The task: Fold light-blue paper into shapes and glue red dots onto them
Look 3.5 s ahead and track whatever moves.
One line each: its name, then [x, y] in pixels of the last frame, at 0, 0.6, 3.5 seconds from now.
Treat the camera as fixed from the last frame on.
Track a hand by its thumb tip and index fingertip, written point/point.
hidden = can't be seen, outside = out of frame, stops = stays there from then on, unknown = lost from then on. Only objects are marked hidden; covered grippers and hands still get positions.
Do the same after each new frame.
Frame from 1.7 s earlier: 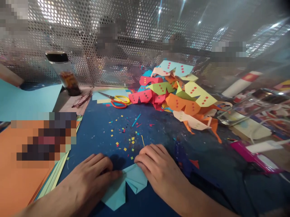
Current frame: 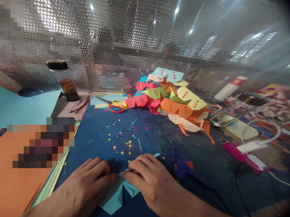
left hand: [105, 180]/[118, 180] [107, 181]/[119, 180] [104, 184]/[108, 189]
right hand: [134, 179]/[125, 177] [136, 177]/[126, 177] [136, 215]/[129, 197]

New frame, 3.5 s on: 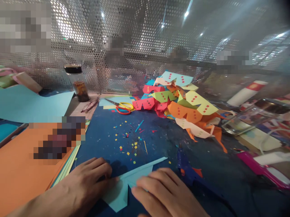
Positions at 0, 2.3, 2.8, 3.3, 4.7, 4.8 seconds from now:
light-blue folded paper butterfly: [126, 184] [128, 186] [128, 185] [128, 185] [125, 191] [125, 191]
right hand: outside/[133, 199] [144, 178]/[140, 174] [145, 176]/[140, 172] [141, 179]/[141, 178] [132, 198]/[129, 182] [131, 198]/[129, 182]

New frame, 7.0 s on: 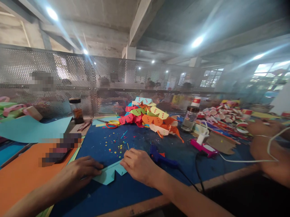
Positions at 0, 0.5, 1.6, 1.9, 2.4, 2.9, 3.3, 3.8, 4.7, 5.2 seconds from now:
light-blue folded paper butterfly: [114, 170] [113, 170] [112, 169] [112, 160] [121, 152] [120, 164] [119, 170] [115, 172] [115, 172] [119, 170]
left hand: [91, 172]/[101, 176] [89, 173]/[99, 177] [101, 164]/[105, 164] [109, 155]/[110, 157] [120, 149]/[116, 151] [126, 144]/[120, 150] [124, 147]/[120, 151] [121, 148]/[116, 153] [118, 148]/[118, 152] [119, 148]/[118, 150]
right hand: [121, 162]/[125, 164] [122, 160]/[126, 164] [126, 156]/[126, 157] [126, 143]/[124, 144] [127, 132]/[130, 138] [124, 137]/[126, 143] [122, 142]/[123, 145] [118, 148]/[123, 148] [120, 149]/[116, 149] [121, 149]/[116, 148]

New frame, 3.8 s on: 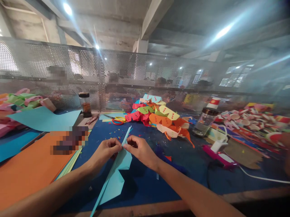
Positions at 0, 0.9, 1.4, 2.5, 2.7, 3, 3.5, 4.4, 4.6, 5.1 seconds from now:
light-blue folded paper butterfly: [117, 170] [117, 170] [121, 169] [125, 169] [125, 170] [124, 166] [125, 164] stops
left hand: [125, 147]/[119, 151] [122, 146]/[121, 150] [123, 146]/[121, 148] [129, 155]/[123, 159] [129, 157]/[123, 160] [128, 155]/[122, 159] [128, 153]/[122, 158] [127, 154]/[121, 159] [128, 156]/[122, 160] [128, 159]/[122, 161]
right hand: [122, 146]/[127, 147] [123, 147]/[120, 148] [125, 148]/[119, 146] [124, 144]/[128, 150] [125, 145]/[129, 151] [126, 140]/[131, 148] [128, 137]/[134, 148] [128, 138]/[137, 147] [127, 140]/[131, 148] [126, 142]/[129, 148]

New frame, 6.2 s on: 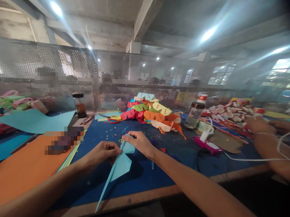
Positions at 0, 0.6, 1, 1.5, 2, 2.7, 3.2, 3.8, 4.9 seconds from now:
light-blue folded paper butterfly: [123, 156] [114, 138] [115, 137] [114, 137] [115, 136] [115, 133] [115, 132] [116, 132] [114, 132]
left hand: [125, 152]/[119, 156] [115, 134]/[110, 140] [115, 135]/[110, 142] [115, 134]/[111, 141] [115, 134]/[111, 142] [116, 133]/[115, 138] [115, 134]/[115, 139] [117, 135]/[116, 140] [114, 134]/[112, 139]
right hand: [122, 136]/[125, 142] [122, 148]/[114, 147] [115, 154]/[113, 151] [115, 153]/[114, 151] [114, 152]/[116, 150] [119, 142]/[122, 135] [117, 142]/[120, 140] [119, 142]/[121, 141] [117, 142]/[118, 147]

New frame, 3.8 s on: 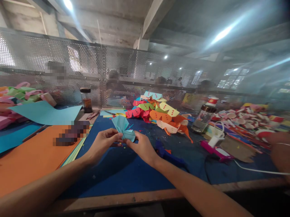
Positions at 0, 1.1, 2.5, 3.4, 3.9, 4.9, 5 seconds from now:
left hand: [124, 133]/[122, 137] [122, 132]/[119, 136] [124, 136]/[118, 137] [123, 135]/[117, 138] [126, 139]/[123, 139] [125, 137]/[123, 137] [123, 133]/[119, 137]
right hand: [125, 140]/[126, 139] [123, 140]/[123, 145] [125, 137]/[123, 149] stops

